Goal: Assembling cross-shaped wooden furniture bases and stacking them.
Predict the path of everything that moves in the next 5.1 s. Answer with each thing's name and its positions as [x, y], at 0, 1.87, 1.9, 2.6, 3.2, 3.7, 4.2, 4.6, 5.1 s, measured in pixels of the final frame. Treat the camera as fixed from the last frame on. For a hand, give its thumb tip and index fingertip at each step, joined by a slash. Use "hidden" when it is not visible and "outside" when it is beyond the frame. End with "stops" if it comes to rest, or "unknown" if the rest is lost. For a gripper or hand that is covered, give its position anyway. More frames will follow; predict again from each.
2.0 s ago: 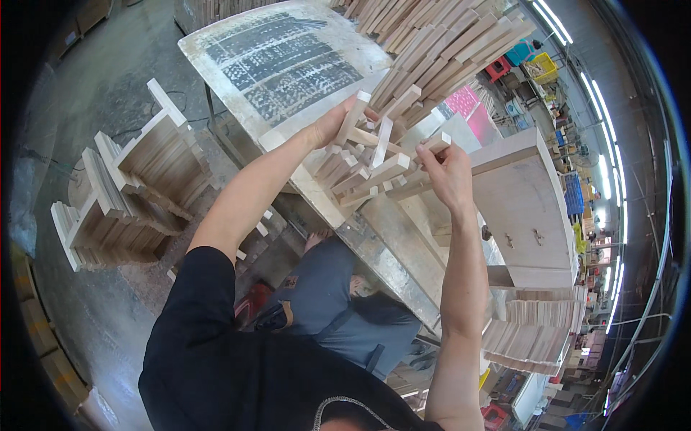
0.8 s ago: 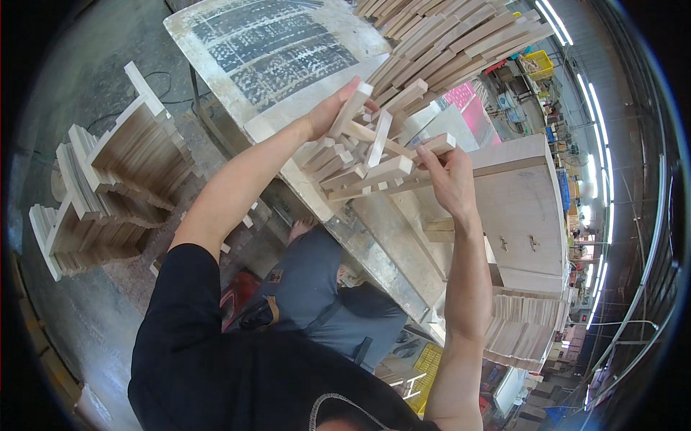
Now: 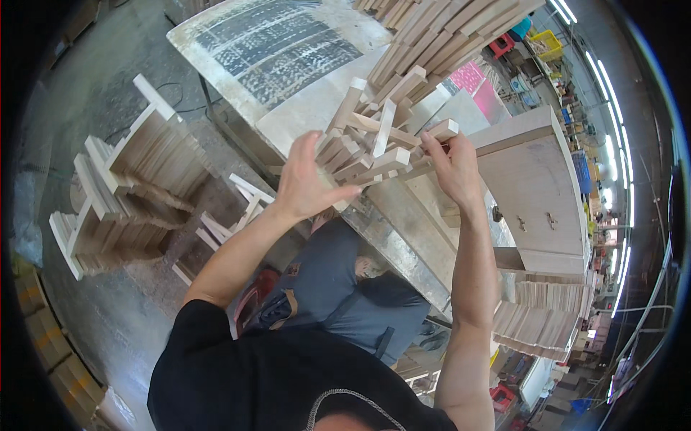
cross-shaped wooden base: [384, 129] [382, 131] [382, 132] [366, 140] [390, 168] [390, 168] [375, 147] [370, 142] [346, 110]
bundle of nested wooden cross bases: [348, 156] [348, 156] [348, 156] [348, 156] [348, 156] [348, 156] [362, 142] [380, 146] [401, 142]
left hand: [352, 178]/[324, 133] [385, 97]/[383, 106] [385, 98]/[383, 106] [357, 92]/[361, 85] [351, 140]/[322, 81] [343, 166]/[316, 120] [347, 172]/[323, 124] [336, 163]/[324, 117] [316, 132]/[299, 101]
right hand: [423, 136]/[427, 139] [424, 145]/[424, 148] [424, 145]/[424, 149] [400, 128]/[408, 138] [409, 170]/[426, 147] [369, 180]/[380, 158] [334, 174]/[394, 147] [337, 181]/[384, 156] [324, 164]/[374, 135]

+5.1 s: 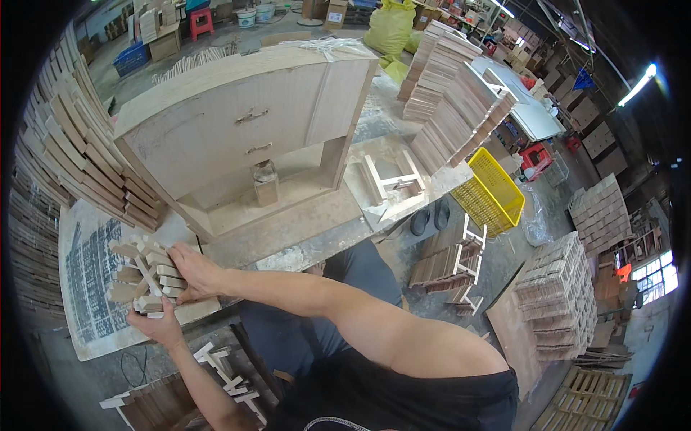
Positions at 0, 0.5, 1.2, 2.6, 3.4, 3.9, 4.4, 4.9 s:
H-shaped notched wooden frame: hidden hidden [226, 370] [311, 370] [331, 323] [325, 295] [307, 280] [278, 228]
H-shaped notched wooden frame: [397, 199] [397, 199] [403, 179] [311, 281] [312, 283] [308, 284] [302, 278] [275, 222]
left hand: [160, 296]/[135, 301] [154, 290]/[131, 295] [213, 372]/[201, 373] [306, 392]/[294, 379] [320, 343]/[309, 332] [318, 320]/[308, 308] [301, 295]/[302, 292] [271, 260]/[267, 244]
right hand: [183, 303]/[169, 252] [251, 321]/[235, 294] [426, 177]/[426, 172] [329, 293]/[318, 294] [329, 297]/[320, 294] [336, 297]/[323, 284] [323, 290]/[315, 290] [297, 213]/[285, 233]

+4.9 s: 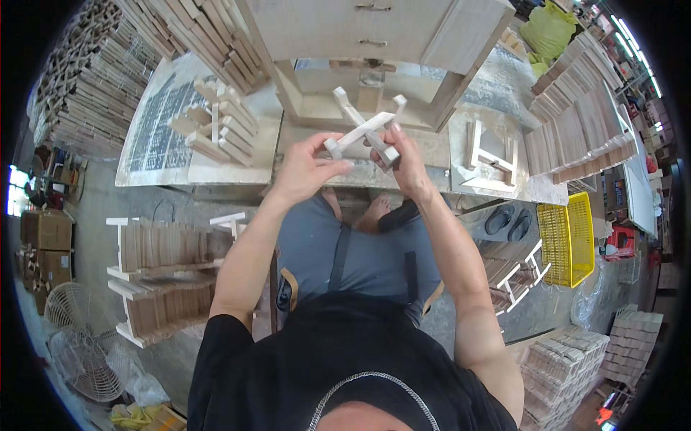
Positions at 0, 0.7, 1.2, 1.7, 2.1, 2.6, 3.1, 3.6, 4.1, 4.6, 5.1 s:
bundle of nested wooden cross bases: [217, 124] [217, 124] [217, 124] [217, 124] [217, 124] [217, 124] [217, 124] [232, 119] [187, 136] [91, 147] [67, 68]
H-shaped notched wooden frame: [364, 130] [363, 86] [363, 85] [360, 112] [303, 157] [312, 181] [338, 183] [366, 184] [313, 154] [246, 133] [229, 138]
H-shaped notched wooden frame: [365, 128] [385, 90] [386, 88] [373, 122] [313, 152] [320, 180] [345, 181] [372, 182] [322, 157] [250, 134] [232, 138]
left hand: [341, 156]/[346, 141] [356, 93]/[346, 94] [357, 91]/[350, 89] [342, 130]/[331, 126] [257, 155]/[271, 153] [277, 179]/[293, 186] [277, 154]/[277, 163] [241, 152]/[206, 141] [207, 159]/[176, 160] [116, 165]/[85, 183] [62, 90]/[46, 101]
right hand: [390, 128]/[369, 142] [384, 104]/[402, 108] [383, 100]/[403, 109] [399, 145]/[401, 138] [370, 173]/[358, 155] [344, 208]/[342, 182] [399, 184]/[389, 169] [405, 183]/[411, 173] [351, 167]/[357, 156] [261, 135]/[272, 130] outside

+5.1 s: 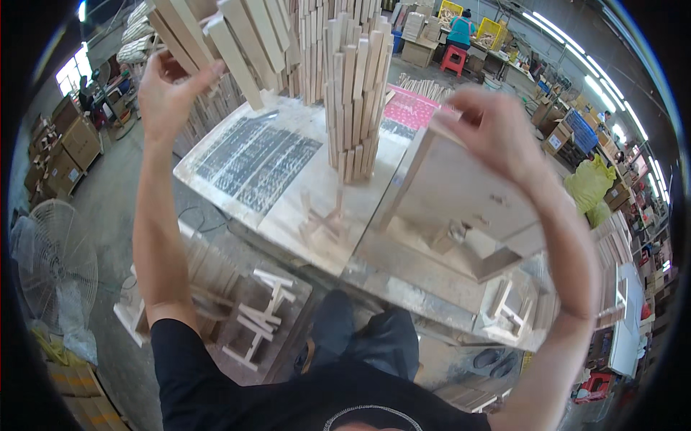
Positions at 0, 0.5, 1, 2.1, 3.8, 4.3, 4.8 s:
bundle of nested wooden cross bases: [227, 41] outside outside outside [348, 39] [347, 48] [344, 34]
left hand: [217, 64]/[186, 51] outside [306, 6]/outside outside [309, 8]/[323, 4] [323, 10]/[340, 8] [365, 10]/[383, 9]
right hand: [440, 125]/[451, 109] [368, 83]/[399, 69] [340, 93]/[392, 79] [338, 94]/[384, 84] [342, 101]/[385, 91] stops

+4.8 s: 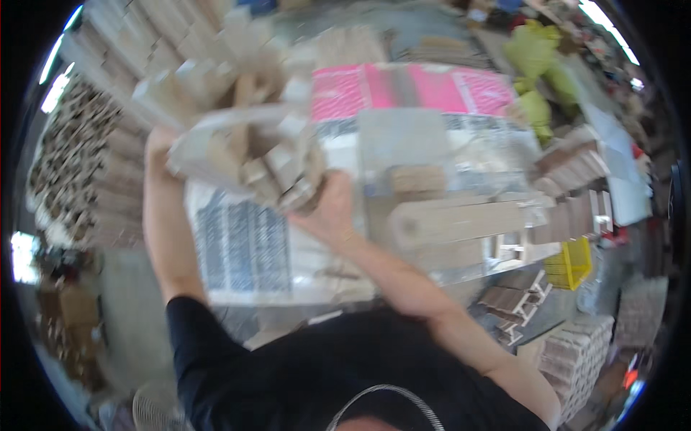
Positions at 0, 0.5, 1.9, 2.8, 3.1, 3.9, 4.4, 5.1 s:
bundle of nested wooden cross bases: [232, 124] [214, 133] [171, 198] [277, 122] [283, 103] [273, 112] [242, 137] hidden
left hand: [232, 84]/[246, 54] [416, 23]/[438, 4] [280, 93]/[300, 79] [256, 126]/[274, 96] [231, 135]/[245, 95] [214, 154]/[238, 101] [211, 187]/[240, 148] unknown
right hand: [293, 208]/[322, 174] [287, 209]/[318, 171] [274, 234]/[298, 190] [293, 212]/[319, 169] [299, 206]/[330, 165] [301, 207]/[330, 168] [299, 207]/[320, 163] [298, 209]/[316, 167]

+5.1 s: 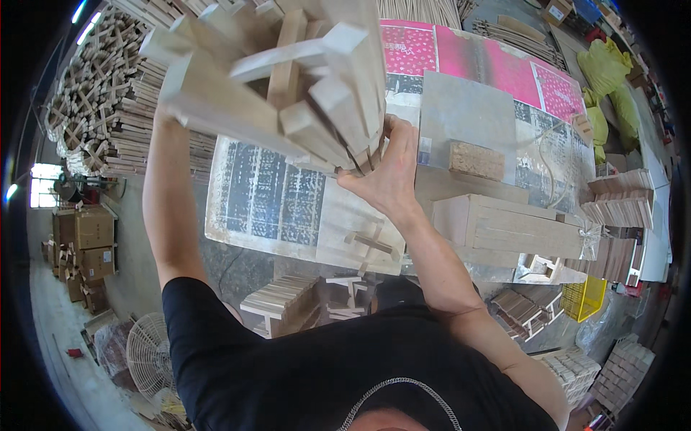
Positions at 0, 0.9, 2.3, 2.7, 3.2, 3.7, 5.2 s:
bundle of nested wooden cross bases: hidden hidden [245, 85] [255, 100] [266, 101] [260, 79] [360, 114]
right hand: [350, 165]/[385, 121] [340, 166]/[375, 117] [355, 154]/[391, 109] [357, 158]/[391, 108] [346, 157]/[379, 113] [407, 55]/[403, 39] [506, 22]/[444, 46]

